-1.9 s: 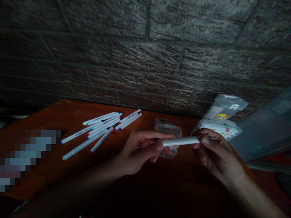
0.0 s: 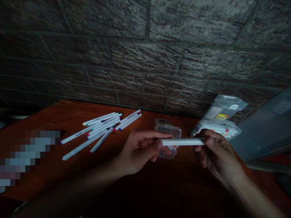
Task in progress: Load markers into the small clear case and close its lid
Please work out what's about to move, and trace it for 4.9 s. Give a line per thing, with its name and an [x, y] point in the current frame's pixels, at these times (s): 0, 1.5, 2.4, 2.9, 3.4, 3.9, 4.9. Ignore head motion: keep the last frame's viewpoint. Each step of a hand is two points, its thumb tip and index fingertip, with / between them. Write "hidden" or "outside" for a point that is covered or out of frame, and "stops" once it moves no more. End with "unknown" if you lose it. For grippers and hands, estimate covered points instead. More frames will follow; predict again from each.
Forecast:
left hand: [166, 143]/[174, 136] [170, 145]/[170, 141] [169, 144]/[171, 140] [166, 143]/[175, 135] stops
right hand: [206, 138]/[203, 143] [198, 145]/[196, 140] [200, 142]/[197, 137] [200, 139]/[198, 137] [201, 139]/[200, 140] [200, 138]/[200, 143] [205, 136]/[204, 146]

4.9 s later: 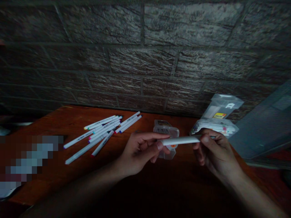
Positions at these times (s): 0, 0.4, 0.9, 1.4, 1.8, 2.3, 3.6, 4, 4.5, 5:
white marker with blue end cap: [185, 140] [181, 142] [176, 142] [178, 142] [180, 141] [179, 140] [180, 140] stops
left hand: [166, 144]/[171, 137] [168, 146]/[169, 140] [166, 144]/[165, 140] [166, 143]/[166, 139] [164, 144]/[167, 139] [162, 143]/[169, 136] [158, 141]/[169, 135] [157, 141]/[169, 135] [158, 139]/[168, 134] [166, 145]/[168, 138]
right hand: [200, 136]/[200, 145] [197, 141]/[195, 142] [193, 143]/[190, 135] [191, 142]/[190, 137] [194, 142]/[191, 136] [195, 140]/[193, 135] [196, 138]/[196, 137] [199, 138]/[197, 138] [200, 136]/[200, 142] [200, 139]/[198, 144]

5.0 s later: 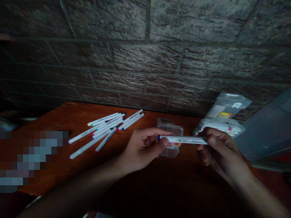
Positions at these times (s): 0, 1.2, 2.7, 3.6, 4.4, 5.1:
white marker with blue end cap: [187, 140] [183, 144] [187, 143] [182, 145] [187, 144] [186, 143]
left hand: [170, 143]/[172, 137] [171, 146]/[171, 143] [170, 156]/[179, 143] [173, 149]/[170, 147] [172, 155]/[178, 144] [167, 151]/[176, 140]
right hand: [207, 139]/[204, 143] [198, 143]/[196, 138] [202, 138]/[200, 136] [196, 145]/[194, 141] [200, 139]/[200, 137] [200, 137]/[200, 140]

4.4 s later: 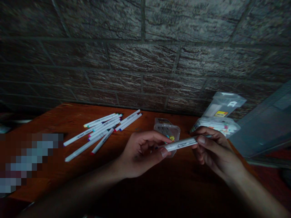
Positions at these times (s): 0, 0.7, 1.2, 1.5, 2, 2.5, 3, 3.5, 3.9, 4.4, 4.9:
white marker with blue end cap: [184, 144] [183, 143] [182, 143] [182, 143] [183, 142] [182, 142] [180, 141] [175, 139] [172, 154] [172, 160] [180, 176]
left hand: [169, 155]/[174, 144] [163, 151]/[173, 139] [162, 153]/[173, 139] [166, 148]/[174, 140] [165, 148]/[173, 139] [162, 148]/[172, 139] [162, 146]/[171, 137] [165, 140]/[166, 134] [172, 159]/[176, 148] [172, 167]/[181, 155] [180, 181]/[189, 175]
right hand: [197, 138]/[197, 136] [197, 136]/[197, 139] [197, 137]/[197, 139] [196, 137]/[198, 139] [196, 137]/[197, 139] [197, 138]/[197, 140] [195, 139]/[195, 137] [187, 144]/[185, 138] [176, 166]/[175, 159] [173, 170]/[169, 165] [170, 177]/[173, 177]

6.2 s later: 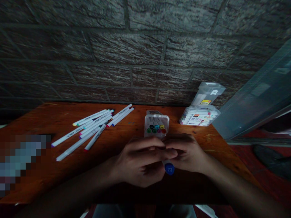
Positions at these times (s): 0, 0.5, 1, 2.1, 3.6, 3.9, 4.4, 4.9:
white marker with blue end cap: [167, 165] [166, 164] [166, 164] [159, 151] [167, 131] [173, 130] stops
left hand: [162, 161]/[178, 157] [161, 161]/[178, 157] [161, 162]/[177, 158] [160, 156]/[168, 147] [156, 134]/[158, 129] [161, 140]/[162, 134] [162, 143]/[164, 136] [162, 143]/[164, 138]
right hand: [160, 158]/[163, 158] [159, 158]/[164, 159] [159, 158]/[165, 159] [161, 155]/[159, 152] [175, 133]/[180, 127] [185, 129]/[183, 122] [184, 128]/[179, 121] [184, 129]/[180, 122]

